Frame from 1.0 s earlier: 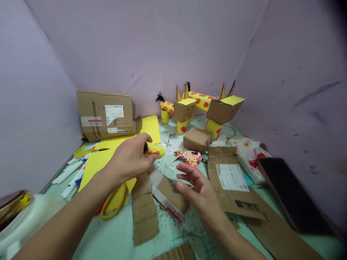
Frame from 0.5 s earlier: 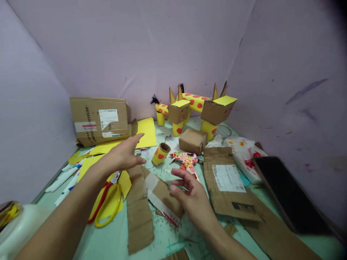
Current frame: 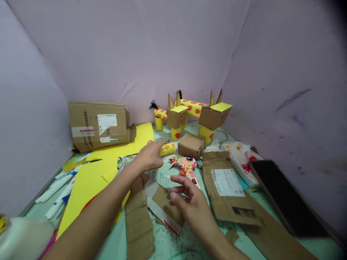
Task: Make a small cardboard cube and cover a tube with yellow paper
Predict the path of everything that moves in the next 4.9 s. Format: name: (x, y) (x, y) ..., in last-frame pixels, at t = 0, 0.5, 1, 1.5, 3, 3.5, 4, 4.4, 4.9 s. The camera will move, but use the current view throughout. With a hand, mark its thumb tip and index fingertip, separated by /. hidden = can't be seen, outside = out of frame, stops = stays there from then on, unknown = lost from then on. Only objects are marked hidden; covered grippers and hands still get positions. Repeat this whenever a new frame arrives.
yellow paper-covered tube with red dots: (167, 149) (167, 146) (159, 191) (156, 198) (150, 197) (152, 198) (160, 196) (156, 197) (149, 198)
left hand: (164, 157)/(167, 145) (170, 143)/(169, 140) (166, 191)/(159, 175) (160, 210)/(155, 186) (150, 208)/(144, 187) (153, 210)/(147, 192) (153, 208)/(145, 184) (145, 197)/(147, 187) (133, 194)/(131, 184)
right hand: (171, 195)/(170, 180) (174, 193)/(170, 180) (165, 203)/(167, 180) (158, 216)/(158, 190) (171, 188)/(175, 187) (173, 189)/(175, 185) (169, 197)/(172, 177) (165, 201)/(169, 178) (164, 199)/(163, 192)

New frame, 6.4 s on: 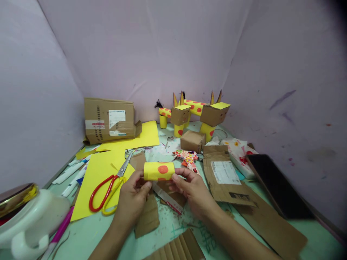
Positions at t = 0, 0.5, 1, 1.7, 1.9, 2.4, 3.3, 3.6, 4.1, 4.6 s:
yellow paper-covered tube with red dots: (159, 171) (157, 172) (160, 171) (161, 178) (161, 180) (156, 176) (154, 175) (149, 175) stops
colorful patterned hot glue gun: (187, 157) (187, 157) (187, 157) (187, 157) (187, 157) (187, 158) (184, 159) (198, 149) (175, 187) (171, 192)
left hand: (154, 182)/(153, 175) (155, 181)/(152, 177) (154, 181)/(151, 180) (150, 178)/(149, 191) (153, 181)/(151, 194) (153, 181)/(154, 182) (150, 178)/(151, 181) (148, 179)/(147, 184) (147, 183)/(137, 202) (147, 187)/(141, 206)
right hand: (171, 175)/(173, 174) (170, 175)/(169, 174) (170, 175)/(171, 176) (171, 173)/(178, 178) (170, 173)/(179, 179) (186, 159)/(194, 169) (184, 162)/(191, 169) (193, 160)/(191, 162) (180, 194)/(173, 166) (180, 200)/(172, 168)

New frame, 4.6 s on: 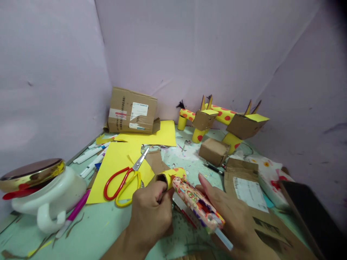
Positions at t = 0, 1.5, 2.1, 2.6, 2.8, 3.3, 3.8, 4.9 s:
yellow paper-covered tube with red dots: (171, 178) (174, 178) (172, 176) (176, 177) (179, 179) (188, 186) (193, 190) (186, 197)
colorful patterned hot glue gun: (198, 203) (200, 205) (203, 197) (207, 176) (208, 171) stops
left hand: (168, 189)/(161, 208) (169, 189)/(161, 207) (168, 185)/(158, 202) (173, 181)/(168, 189) (174, 184)/(170, 191) (183, 195)/(168, 212) (189, 196)/(177, 211) (178, 192)/(169, 205)
right hand: (204, 213)/(205, 177) (206, 215)/(201, 177) (210, 208)/(201, 175) unknown

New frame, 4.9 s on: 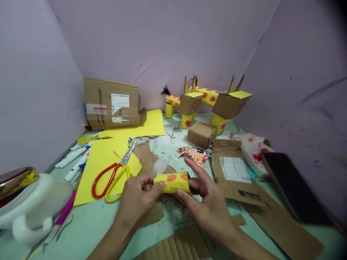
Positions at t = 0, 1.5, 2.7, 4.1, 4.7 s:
yellow paper-covered tube with red dots: (172, 183) (172, 179) (170, 177) (173, 190) (174, 191)
left hand: (163, 180)/(156, 193) (160, 179)/(162, 174) (166, 183)/(162, 175) (171, 195)/(170, 199) (173, 197)/(170, 197)
right hand: (178, 190)/(182, 160) (181, 180)/(186, 174) (180, 180)/(186, 176) (185, 186)/(183, 193) (184, 185)/(184, 194)

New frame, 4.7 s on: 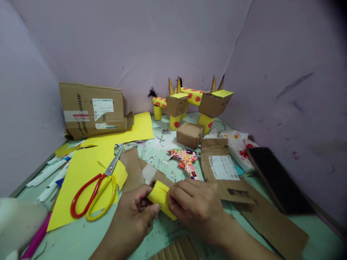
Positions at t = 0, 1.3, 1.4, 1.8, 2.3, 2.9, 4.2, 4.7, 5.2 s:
yellow paper-covered tube with red dots: (162, 199) (166, 181) (165, 184) (165, 185) (156, 186) (145, 175) (163, 203) (99, 171) (70, 168)
left hand: (161, 207)/(158, 207) (146, 189)/(151, 184) (142, 186)/(147, 188) (139, 187)/(140, 186) (153, 202)/(151, 177) (144, 188)/(135, 170) (164, 214)/(165, 181) (125, 174)/(116, 166) (98, 169)/(92, 163)
right hand: (172, 192)/(172, 201) (168, 186)/(177, 161) (167, 188)/(176, 162) (167, 192)/(174, 165) (170, 190)/(174, 160) (191, 166)/(196, 177) (151, 235)/(157, 190) (199, 164)/(193, 175) (169, 194)/(163, 191)

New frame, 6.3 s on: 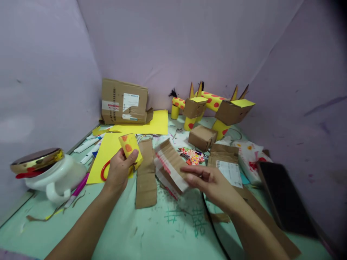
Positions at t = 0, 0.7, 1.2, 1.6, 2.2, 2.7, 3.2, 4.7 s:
yellow paper-covered tube with red dots: (131, 149) (147, 156) (166, 172) (168, 173) (167, 178) (169, 178) (179, 175) (167, 183)
creased cardboard piece with red-printed tape: (173, 166) (166, 171) (169, 174) (167, 166) (166, 163) (167, 167) (172, 172) (173, 184)
left hand: (142, 150)/(138, 147) (156, 159)/(150, 153) (163, 179)/(162, 163) (156, 186)/(165, 164) (165, 183)/(167, 174) (163, 161)/(166, 162) (161, 182)/(174, 175) (154, 169)/(161, 164)
right hand: (184, 182)/(177, 173) (176, 194)/(166, 184) (180, 194)/(175, 184) (175, 185)/(178, 167) (172, 178)/(173, 172) (172, 180)/(174, 168) (172, 180)/(172, 169) (182, 186)/(174, 177)

